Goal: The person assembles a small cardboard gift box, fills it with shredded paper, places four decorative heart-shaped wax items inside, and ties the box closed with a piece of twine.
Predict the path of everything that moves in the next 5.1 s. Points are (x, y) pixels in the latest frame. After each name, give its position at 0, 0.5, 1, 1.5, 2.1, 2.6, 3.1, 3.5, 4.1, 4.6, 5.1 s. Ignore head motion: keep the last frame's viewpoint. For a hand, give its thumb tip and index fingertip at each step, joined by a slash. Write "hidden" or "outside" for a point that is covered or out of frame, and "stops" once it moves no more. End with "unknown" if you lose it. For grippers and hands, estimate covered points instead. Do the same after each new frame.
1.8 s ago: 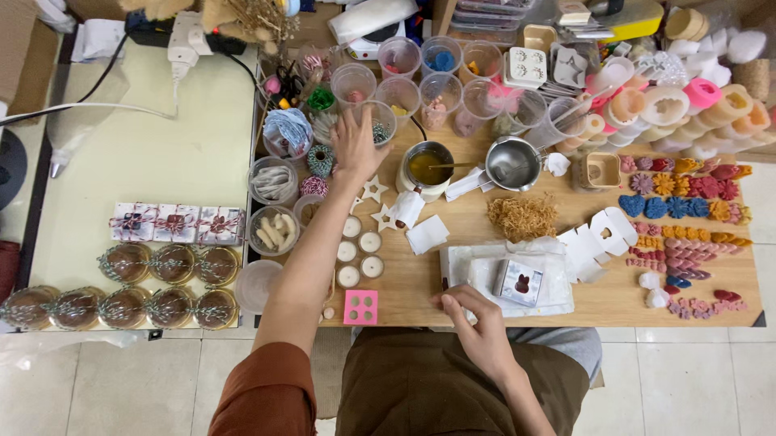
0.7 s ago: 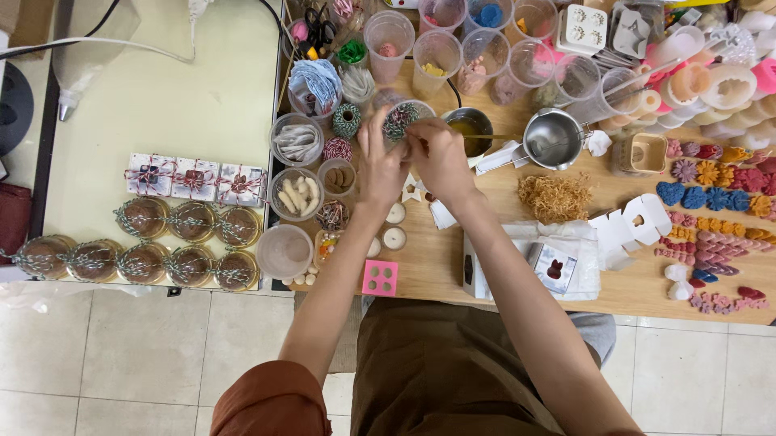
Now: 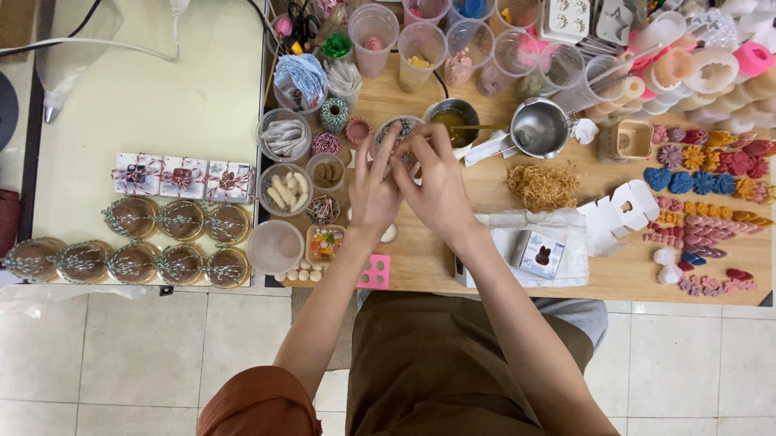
clear plastic cup of twine pieces: (400, 142) (394, 130) (397, 121) (434, 243) (441, 259) (445, 259) (444, 252) (454, 254) (447, 247) (446, 250) (459, 251)
red-and-white twine piece: hidden (441, 213) (480, 239) (514, 308) (497, 290) (545, 254) (598, 253) (465, 261) (503, 249) (583, 236) (575, 241)
left hand: (405, 166)/(408, 145) (394, 171)/(388, 165) (400, 171)/(393, 163) (434, 277)/(429, 268) (454, 297)/(434, 278) (442, 235)/(450, 230) (441, 250)/(450, 242) (455, 245)/(458, 237) (454, 252)/(456, 243) (452, 262)/(456, 248) (460, 263)/(449, 260)
right hand: (396, 160)/(402, 152) (486, 256)/(486, 253) (533, 319)/(553, 330) (568, 328)/(574, 337) (518, 288)/(515, 288) (640, 237)/(622, 249) outside (466, 274)/(476, 240) (504, 251)/(510, 246) (630, 231)/(645, 243) (611, 237)/(625, 248)

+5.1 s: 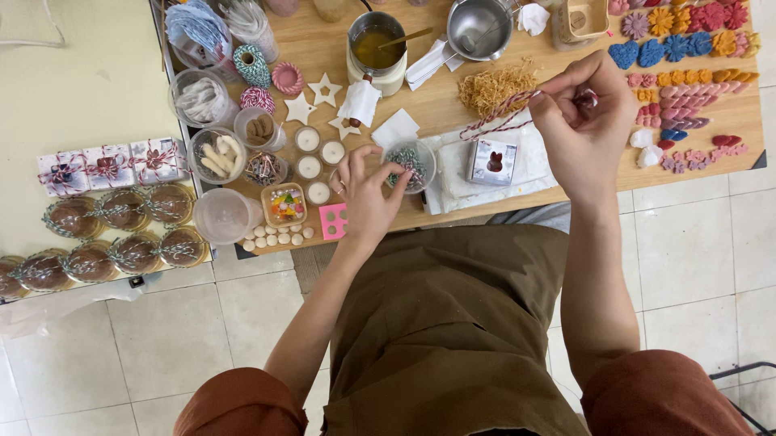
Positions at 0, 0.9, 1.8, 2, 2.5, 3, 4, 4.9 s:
clear plastic cup of twine pieces: (409, 166) (409, 166) (374, 102) outside (310, 1) outside stops
red-and-white twine piece: (503, 111) (510, 124) (490, 136) (486, 136) (476, 141) (486, 136) (535, 167) (538, 159)
left hand: (412, 178)/(401, 177) (384, 159)/(371, 145) (407, 138)/(343, 45) (360, 31)/outside (344, 26)/outside (352, 22)/outside (459, 131)/(456, 155) (526, 155)/(530, 170)
right hand: (539, 96)/(552, 102) (537, 111)/(551, 110) (521, 126)/(532, 126) (519, 129)/(529, 127) (508, 138)/(516, 137) (518, 127)/(527, 127) (610, 126)/(606, 126) (625, 121)/(595, 84)

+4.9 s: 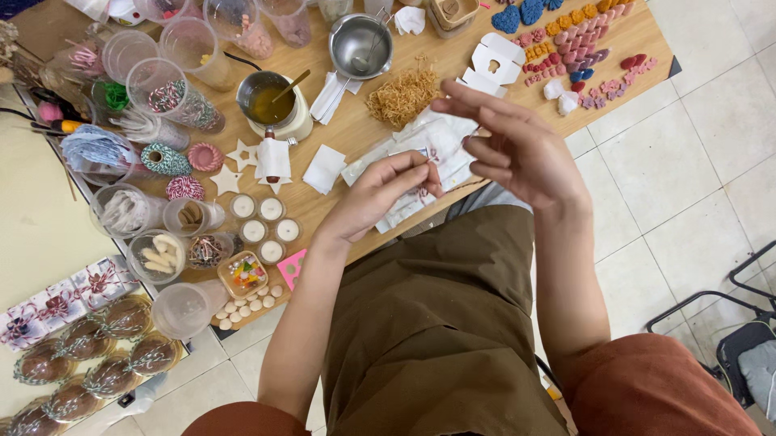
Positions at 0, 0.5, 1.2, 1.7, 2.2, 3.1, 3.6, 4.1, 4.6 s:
red-and-white twine piece: (429, 170) (421, 154) (438, 121) (424, 119) (441, 118) (455, 118) (458, 119) (474, 191) (446, 205)
left hand: (420, 168)/(432, 178) (312, 170)/(323, 175) (393, 168)/(414, 169) (431, 169)/(454, 172) (438, 198)/(463, 189) (471, 214)/(500, 201) (472, 226)/(497, 208) (340, 274)/(360, 261) (329, 281)/(344, 271)
right hand: (482, 115)/(448, 87) (511, 131)/(516, 137) (518, 78)/(528, 107) (483, 80)/(487, 98) (507, 67)/(512, 80) (530, 63)/(532, 71) (542, 64)/(545, 75) (597, 103)/(590, 134) (531, 131)/(539, 150)

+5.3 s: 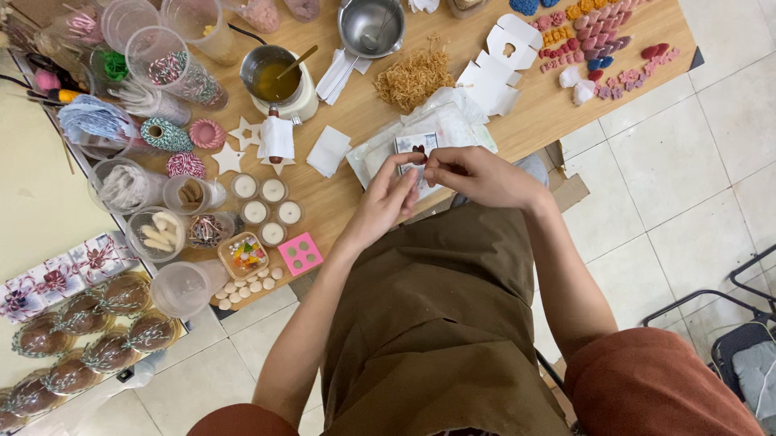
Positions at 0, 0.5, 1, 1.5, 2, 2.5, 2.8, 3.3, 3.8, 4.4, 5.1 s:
red-and-white twine piece: (418, 170) (415, 154) (416, 156) (430, 155) (433, 157) (454, 173) (458, 180) (436, 180) (399, 177) (405, 182) (401, 159)
small gift box with bunny window: (416, 149) (416, 149) (421, 154) (424, 154) (429, 155) (439, 176) (438, 193) (437, 192) (396, 145) (398, 151) (404, 164)
left hand: (411, 174)/(418, 159) (389, 153)/(383, 142) (395, 142)/(379, 120) (417, 156)/(408, 126) (425, 158)/(414, 121) (426, 190)/(430, 172) (424, 204)/(425, 192) (428, 204)/(423, 181) (395, 149)/(381, 137) (398, 154)/(390, 144) (406, 167)/(400, 154)
right hand: (429, 177)/(431, 178) (431, 154)/(431, 131) (434, 151)/(433, 129) (430, 185)/(423, 129) (433, 186)/(424, 132) (452, 202)/(435, 135) (470, 179)/(466, 174) (450, 162)/(451, 161) (410, 185)/(408, 181) (412, 207)/(415, 205) (413, 196)/(408, 191)

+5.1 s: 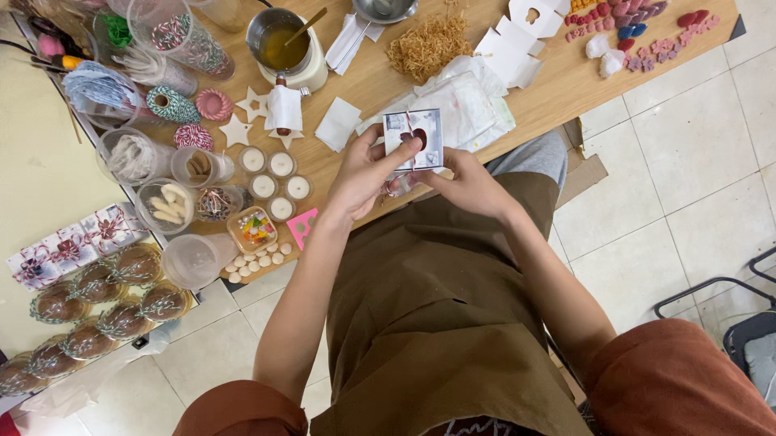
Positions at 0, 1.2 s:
red-and-white twine piece: (409, 136) (415, 169)
small gift box with bunny window: (412, 139) (416, 167)
left hand: (414, 143)/(408, 129) (394, 158)/(409, 175)

